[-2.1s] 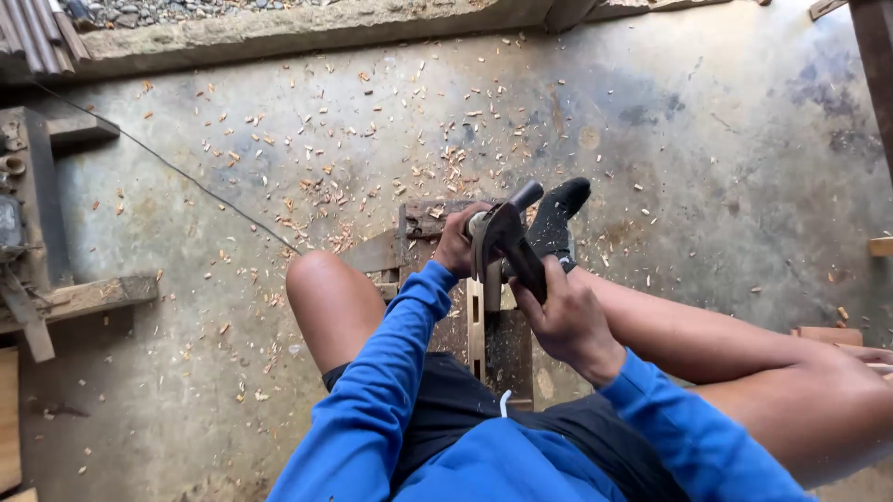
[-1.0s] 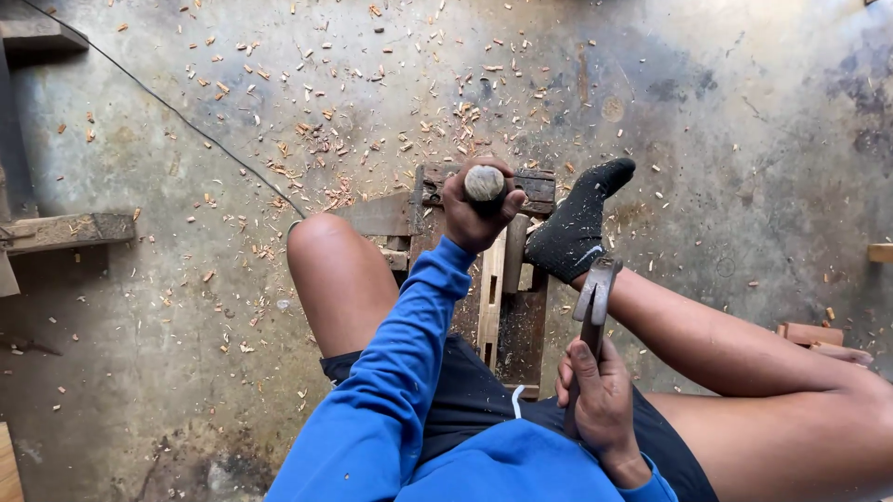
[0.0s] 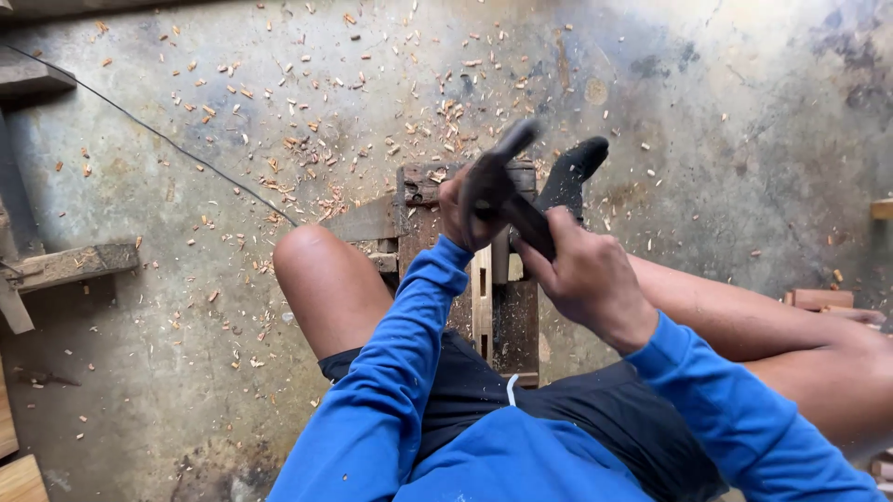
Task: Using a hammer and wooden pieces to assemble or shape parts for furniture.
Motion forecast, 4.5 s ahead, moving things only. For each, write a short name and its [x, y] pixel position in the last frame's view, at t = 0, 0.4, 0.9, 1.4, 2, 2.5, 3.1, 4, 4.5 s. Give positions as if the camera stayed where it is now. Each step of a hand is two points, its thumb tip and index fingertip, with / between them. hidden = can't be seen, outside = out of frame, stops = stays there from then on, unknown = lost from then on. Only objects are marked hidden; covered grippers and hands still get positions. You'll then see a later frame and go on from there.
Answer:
claw hammer: [513, 205] [523, 222] [580, 269] [649, 264] [552, 243] [582, 269] [603, 225] [587, 192] [519, 241]
black-handled chisel: [472, 196] [473, 193] [475, 190] [493, 192] [495, 229] [471, 172] [487, 170] [499, 176] [490, 183]
left hand: [514, 201]/[499, 176] [526, 201]/[513, 186] [504, 185]/[492, 171] [521, 191]/[508, 174] [515, 216]/[505, 203] [501, 168]/[492, 164] [515, 168]/[503, 159] [525, 180]/[514, 166] [520, 227]/[506, 207]
right hand: [531, 244]/[554, 231] [545, 263]/[566, 249] [563, 308]/[566, 292] [559, 281]/[571, 253] [547, 284]/[567, 268] [567, 308]/[569, 293] [574, 274]/[591, 265] [563, 244]/[565, 221] [539, 284]/[557, 276]

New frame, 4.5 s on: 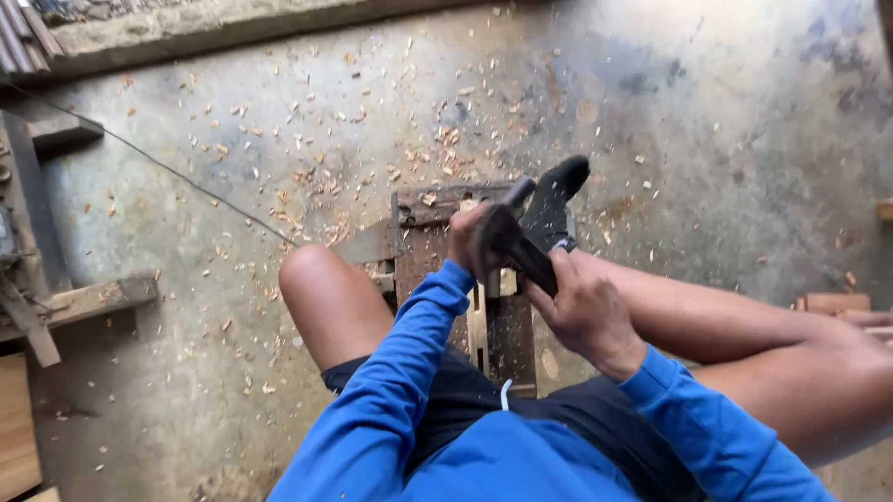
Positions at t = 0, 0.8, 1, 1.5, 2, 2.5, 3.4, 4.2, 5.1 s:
claw hammer: [516, 248] [574, 266] [567, 251] [525, 218] [548, 220] [569, 272] [579, 283] [577, 294] [594, 290]
black-handled chisel: [488, 197] [481, 208] [484, 199] [483, 203] [483, 206] [506, 320] [432, 233] [450, 230] [450, 230]
wooden-handled chisel: [493, 283] [493, 283] [493, 283] [493, 283] [493, 283] [493, 283] [493, 283] [516, 268] [504, 176]
left hand: [519, 236]/[505, 218] [500, 201]/[489, 192] [501, 200]/[490, 191] [509, 210]/[497, 188] [507, 210]/[492, 193] [493, 287]/[503, 289] [441, 227]/[395, 216] [483, 271]/[498, 220] [435, 203]/[420, 177]
right hand: [536, 288]/[554, 280] [559, 299]/[562, 292] [556, 290]/[564, 293] [534, 262]/[557, 245] [540, 261]/[563, 253] [553, 298]/[555, 295] [563, 311]/[560, 322] [562, 316]/[556, 322] [578, 304]/[568, 310]

